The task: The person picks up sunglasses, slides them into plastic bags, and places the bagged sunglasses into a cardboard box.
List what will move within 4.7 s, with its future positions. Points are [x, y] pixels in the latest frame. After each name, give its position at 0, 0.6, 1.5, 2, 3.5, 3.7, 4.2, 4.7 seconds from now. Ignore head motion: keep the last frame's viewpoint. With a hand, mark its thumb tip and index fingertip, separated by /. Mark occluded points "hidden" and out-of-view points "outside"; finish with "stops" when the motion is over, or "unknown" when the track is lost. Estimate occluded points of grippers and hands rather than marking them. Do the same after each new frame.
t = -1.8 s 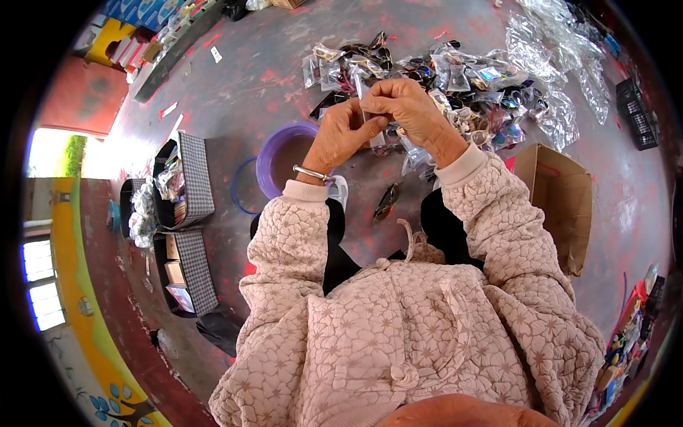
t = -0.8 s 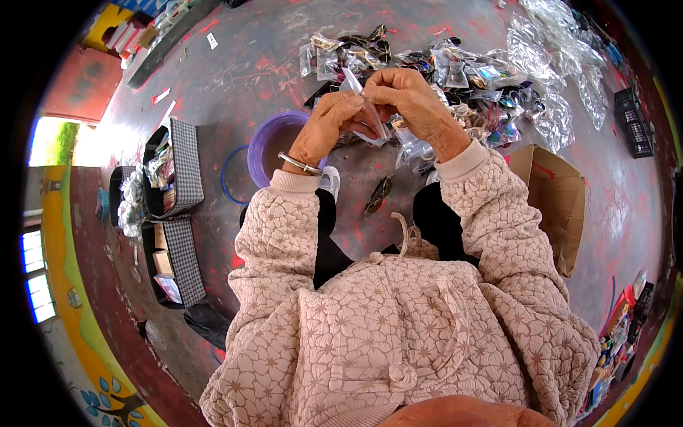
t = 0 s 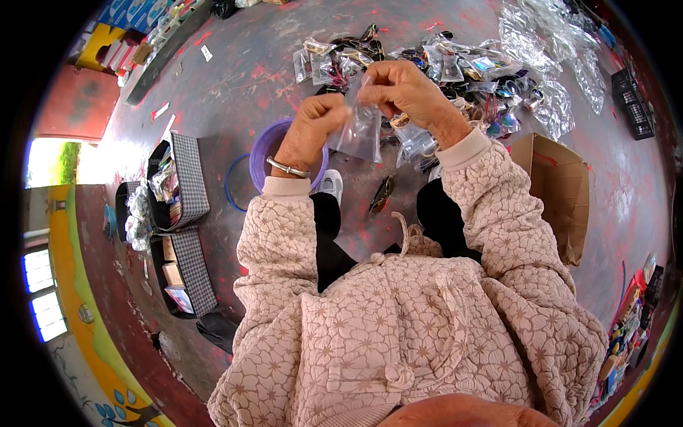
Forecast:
clear plastic zip bag: [360, 126] [362, 131] [364, 133] [371, 135] [385, 116] [382, 121] [355, 97] [352, 86]
left hand: [345, 110]/[348, 124] [342, 101]/[345, 108] [352, 110]/[350, 110] [348, 107]/[349, 109] [344, 108]/[355, 107] [349, 102]/[361, 104] [337, 101]/[338, 94] [340, 103]/[340, 92]
right hand: [362, 93]/[360, 93] [357, 95]/[361, 101] [354, 97]/[356, 104] [355, 96]/[353, 99] [372, 65]/[374, 68] [368, 71]/[365, 70] [376, 60]/[385, 58] [359, 81]/[352, 95]

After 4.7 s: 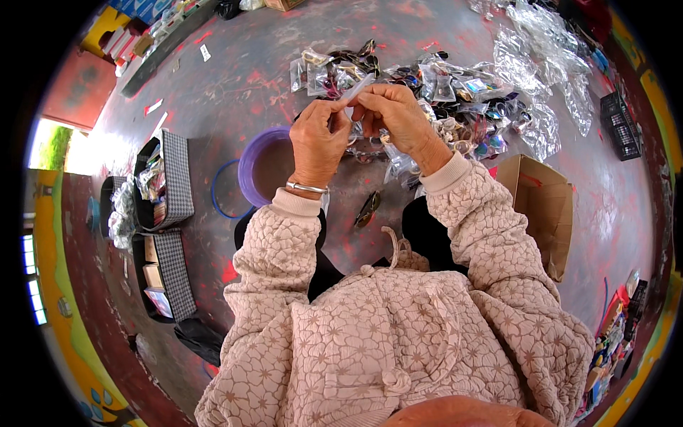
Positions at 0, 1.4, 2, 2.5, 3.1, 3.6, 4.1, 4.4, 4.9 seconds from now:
clear plastic zip bag: [354, 98] [362, 124] [364, 118] [366, 130] [361, 128] [365, 126] [364, 159] [368, 140] [360, 114]
left hand: [340, 115]/[342, 103] [354, 108]/[357, 110] [352, 105]/[366, 121] [348, 115]/[368, 130] [348, 112]/[367, 117] [352, 111]/[368, 117] [356, 128]/[365, 138] [356, 116]/[374, 124] [352, 115]/[363, 126]
right hand: [361, 95]/[353, 108] [366, 98]/[372, 110] [359, 98]/[363, 113] [355, 107]/[356, 114] [354, 106]/[354, 110] [359, 100]/[364, 109] [358, 112]/[364, 113] [361, 105]/[361, 113] [365, 103]/[363, 111]

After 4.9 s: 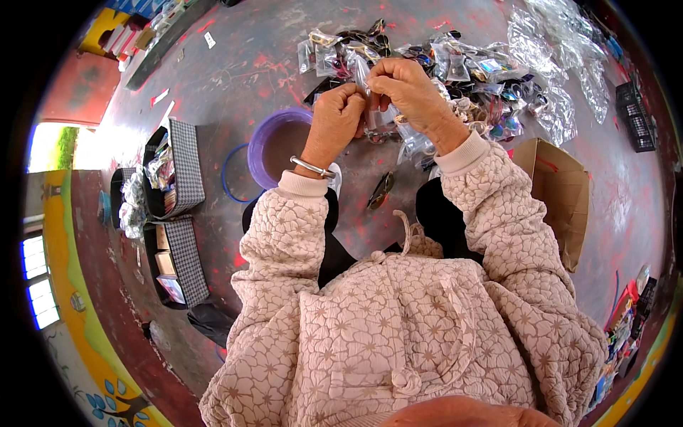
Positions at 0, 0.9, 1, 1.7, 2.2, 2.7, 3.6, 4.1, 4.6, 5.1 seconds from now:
clear plastic zip bag: [365, 94] [381, 121] [376, 128] [348, 74] [349, 70] [361, 82] [321, 89] [349, 81] [334, 63] [354, 82]
left hand: [356, 95]/[368, 106] [365, 99]/[364, 115] [363, 102]/[365, 115] [360, 82]/[365, 96] [356, 79]/[361, 96] [352, 75]/[364, 101] [353, 83]/[357, 101] [345, 102]/[343, 109] [343, 87]/[346, 80] [364, 109]/[360, 80]
right hand: [370, 82]/[368, 90] [375, 93]/[379, 95] [373, 98]/[378, 96] [359, 80]/[367, 82] [359, 74]/[369, 80] [365, 74]/[368, 79] [368, 84]/[368, 86] [369, 71]/[376, 74] [353, 91]/[356, 84] [375, 72]/[377, 67]

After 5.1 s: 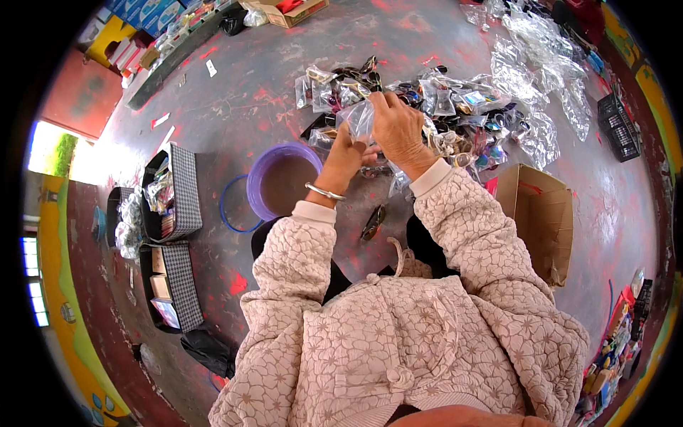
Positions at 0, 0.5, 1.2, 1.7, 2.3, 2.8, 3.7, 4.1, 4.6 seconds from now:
clear plastic zip bag: [356, 120] [335, 130] [336, 125] [333, 129] [317, 134] [312, 126] [299, 134] [287, 127] [290, 116]
aviator sunglasses with gold mirrored lenses: [372, 223] [372, 223] [372, 223] [372, 223] [372, 223] [372, 223] [371, 216] [360, 99] [350, 91]
left hand: [364, 145]/[361, 118] [301, 114]/[339, 96] [303, 118]/[337, 103] [313, 116]/[328, 110] [301, 127]/[312, 117] [303, 122]/[313, 110] [289, 128]/[305, 117] [283, 124]/[293, 112] [287, 117]/[299, 103]
right hand: [375, 111]/[377, 107] [355, 137]/[345, 129] [362, 124]/[356, 115] [354, 123]/[349, 111] [342, 124]/[344, 116] [355, 106]/[354, 100] [380, 215]/[380, 213] [374, 115]/[375, 116] [377, 105]/[371, 103]

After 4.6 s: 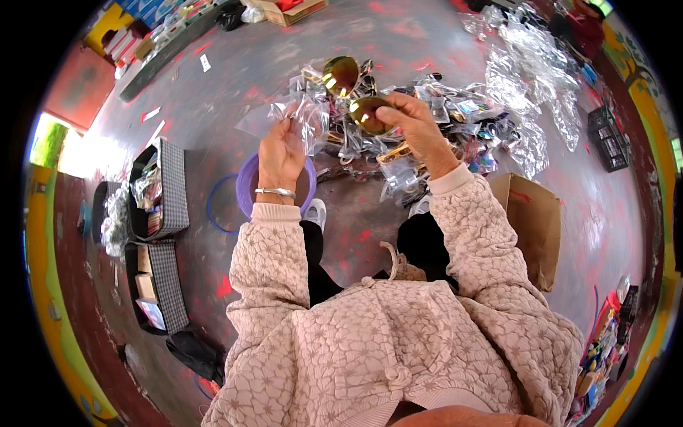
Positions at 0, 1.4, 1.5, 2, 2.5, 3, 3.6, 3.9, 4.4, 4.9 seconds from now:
clear plastic zip bag: [288, 117] [281, 94] [283, 89] [279, 93] [305, 84] [347, 116] [358, 130] [356, 118] [358, 138] [345, 139]
aviator sunglasses with gold mirrored lenses: [355, 96] [323, 118] [323, 114] [338, 117] [357, 95] [371, 120] [368, 129] [375, 117] [372, 145] [357, 147]
left hand: [285, 118]/[298, 104] [320, 108]/[317, 88] [330, 109]/[327, 90] [273, 97]/[292, 79] [333, 109]/[344, 105] [329, 115]/[358, 109] [341, 124]/[363, 124] [338, 117]/[354, 119] [334, 120]/[332, 130] [318, 110]/[322, 122]
right hand: [379, 111]/[373, 109] [343, 137]/[338, 138] [343, 133]/[339, 135] [350, 128]/[350, 126] [352, 106]/[358, 97] [374, 96]/[366, 95] [377, 111]/[367, 107] [375, 104]/[370, 106] [377, 104]/[374, 114] [372, 112]/[366, 98]

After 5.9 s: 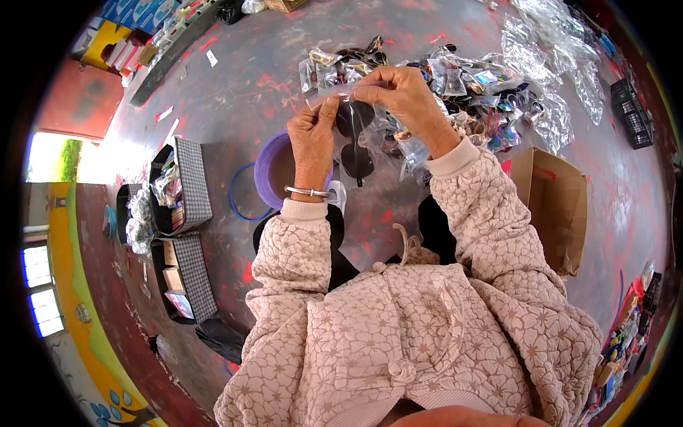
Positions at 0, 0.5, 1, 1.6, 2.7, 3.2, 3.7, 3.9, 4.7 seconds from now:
clear plastic zip bag: [356, 135] [364, 132] [364, 142] [363, 133] [364, 143] [359, 142] [354, 151] [350, 152] [352, 144]
aviator sunglasses with gold mirrored lenses: [355, 140] [365, 133] [364, 145] [364, 141] [364, 148] [358, 150] [353, 159] [350, 158] [352, 150]
left hand: [333, 98]/[342, 95] [355, 109]/[356, 97] [347, 106]/[351, 102] [328, 100]/[337, 92] [335, 107]/[326, 81] [339, 103]/[328, 76] [338, 105]/[332, 77] [330, 104]/[337, 97] [338, 104]/[348, 110]
right hand: [357, 95]/[359, 94] [359, 93]/[363, 91] [359, 100]/[362, 97] [365, 96]/[369, 97] [363, 98]/[364, 95] [357, 97]/[361, 104] [360, 103]/[366, 108] [356, 100]/[364, 103] [358, 109]/[361, 107]

